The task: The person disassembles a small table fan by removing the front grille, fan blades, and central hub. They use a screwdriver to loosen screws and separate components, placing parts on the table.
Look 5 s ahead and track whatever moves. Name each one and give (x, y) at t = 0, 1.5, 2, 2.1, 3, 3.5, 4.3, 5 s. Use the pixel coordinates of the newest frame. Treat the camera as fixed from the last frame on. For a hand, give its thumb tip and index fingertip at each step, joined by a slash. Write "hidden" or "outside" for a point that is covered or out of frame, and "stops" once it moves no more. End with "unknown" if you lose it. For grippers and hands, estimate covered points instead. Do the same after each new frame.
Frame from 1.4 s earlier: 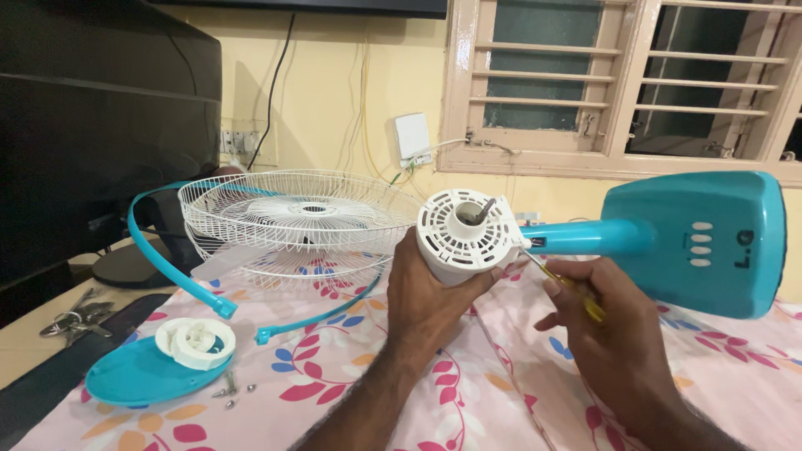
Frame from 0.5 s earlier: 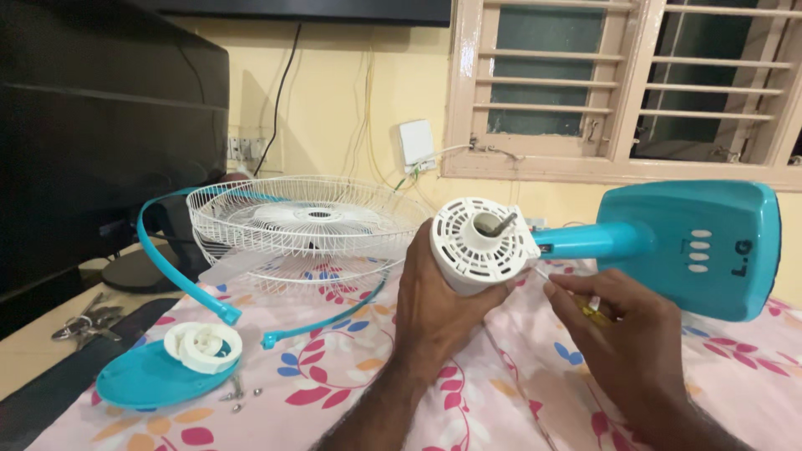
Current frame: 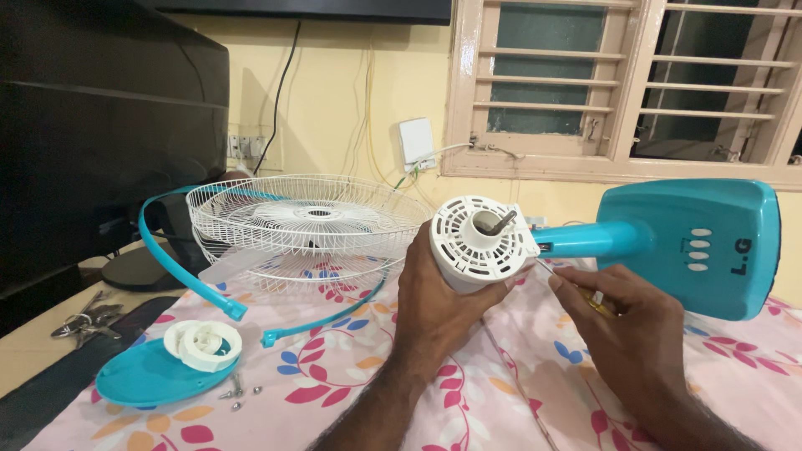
yellow-handled screwdriver: (584, 294) (587, 295) (587, 291) (586, 288) (565, 247) (564, 226) (563, 194) (507, 356)
white slotted motor cover: (480, 237) (482, 239) (482, 243) (482, 241) (488, 249) (491, 249) (490, 250) (483, 231)
left hand: (514, 281)/(460, 220) (512, 284)/(459, 222) (513, 293)/(459, 225) (512, 289)/(466, 232) (510, 298)/(457, 231) (511, 297)/(466, 231) (511, 299)/(458, 221) (520, 284)/(444, 222)
right hand: (561, 287)/(564, 271) (565, 291)/(568, 269) (566, 290)/(565, 270) (564, 286)/(564, 268) (558, 258)/(563, 257) (595, 167)/(590, 162) (555, 200)/(556, 195) (504, 323)/(494, 343)

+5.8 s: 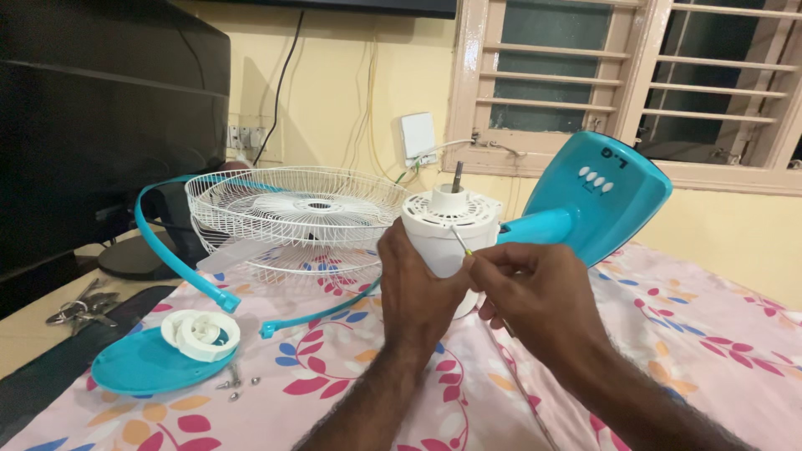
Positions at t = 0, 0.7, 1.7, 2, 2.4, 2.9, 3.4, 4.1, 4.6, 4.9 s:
teal table fan body with white motor housing: (546, 227) (549, 230) (554, 220) (608, 208) (556, 226) (570, 229) (595, 239) (587, 243) stops
yellow-handled screwdriver: (472, 259) (475, 266) (476, 247) (476, 244) (475, 240) (492, 239) (539, 157) (505, 191) (478, 186) (474, 180)
white slotted motor cover: (451, 209) (457, 212) (460, 215) (452, 215) (458, 223) (473, 229) (508, 261) (491, 272) (488, 278) (488, 278)
left hand: (474, 256)/(412, 212) (480, 265)/(417, 212) (478, 262)/(414, 216) (495, 273)/(420, 215) (497, 277)/(420, 214) (503, 283)/(429, 213) (522, 302)/(474, 215) (483, 303)/(458, 229) (491, 314)/(453, 224) (489, 314)/(459, 227)
right hand: (474, 260)/(469, 274) (480, 266)/(479, 282) (494, 251)/(494, 260) (492, 228)/(498, 234) (473, 232)/(502, 232) (491, 234)/(510, 245) (542, 169)/(537, 165) (511, 200)/(501, 192) (494, 187)/(488, 184) (481, 180)/(480, 176)

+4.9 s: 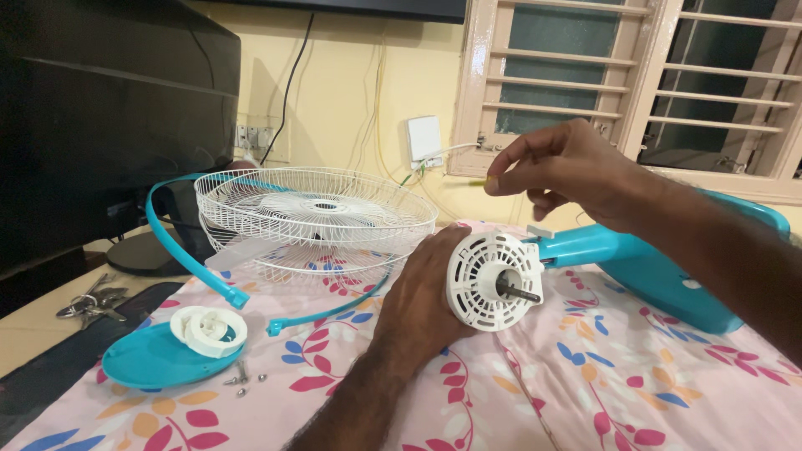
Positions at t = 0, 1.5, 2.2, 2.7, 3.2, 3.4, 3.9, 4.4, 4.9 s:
teal table fan body with white motor housing: (591, 247) (582, 252) (578, 254) (649, 213) (638, 219) (639, 220) (628, 227) (628, 226) (640, 211)
yellow-handled screwdriver: (482, 183) (441, 191) (433, 213) (476, 184) (470, 189) (471, 187) (472, 186) (462, 191) (441, 209)
white slotted motor cover: (494, 281) (497, 286) (504, 295) (499, 288) (499, 290) (500, 289) (498, 289) (499, 289) (505, 298)
left hand: (494, 317)/(466, 230) (490, 318)/(464, 218) (492, 321)/(469, 246) (483, 311)/(466, 233) (483, 318)/(466, 236) (485, 319)/(467, 235) (482, 323)/(463, 227) (481, 326)/(462, 232) (488, 324)/(469, 246)
right hand: (489, 184)/(488, 180) (429, 193)/(442, 206) (424, 219)/(434, 224) (467, 192)/(467, 194) (460, 196)/(463, 198) (459, 196)/(463, 198) (462, 193)/(463, 195) (454, 199)/(456, 204) (438, 225)/(443, 223)

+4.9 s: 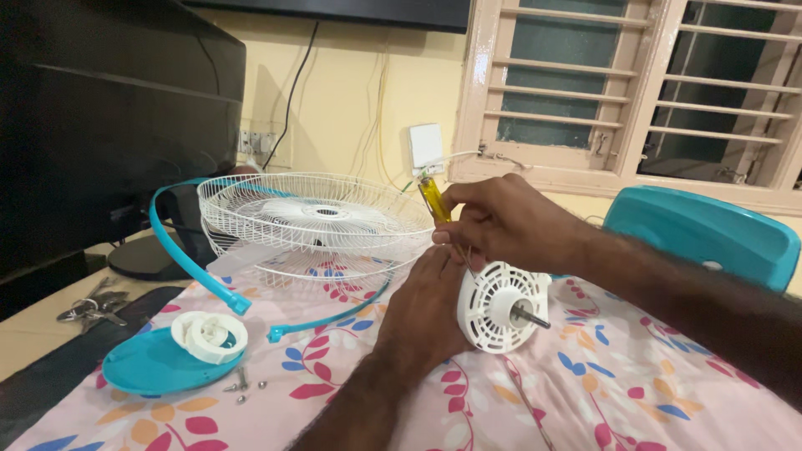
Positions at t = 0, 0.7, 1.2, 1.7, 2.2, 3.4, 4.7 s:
teal table fan body with white motor housing: (639, 222) (631, 248) (649, 242) (662, 243) (651, 242) (602, 252) (598, 252)
yellow-handled screwdriver: (442, 218) (507, 239) (527, 274) (519, 258) (537, 266) (577, 300) (379, 217)
white slotted motor cover: (505, 307) (503, 308) (499, 304) (500, 288) (501, 290) (511, 313) hidden
left hand: (488, 332)/(469, 255) (491, 327)/(474, 247) (489, 327)/(468, 245) (472, 316)/(456, 256) (475, 316)/(463, 259) (464, 317)/(458, 252) (478, 312)/(456, 242)
right hand: (439, 233)/(445, 231) (495, 262)/(489, 246) (516, 295)/(503, 260) (522, 269)/(512, 248) (514, 282)/(511, 263) (561, 307)/(558, 324) (373, 235)/(361, 188)

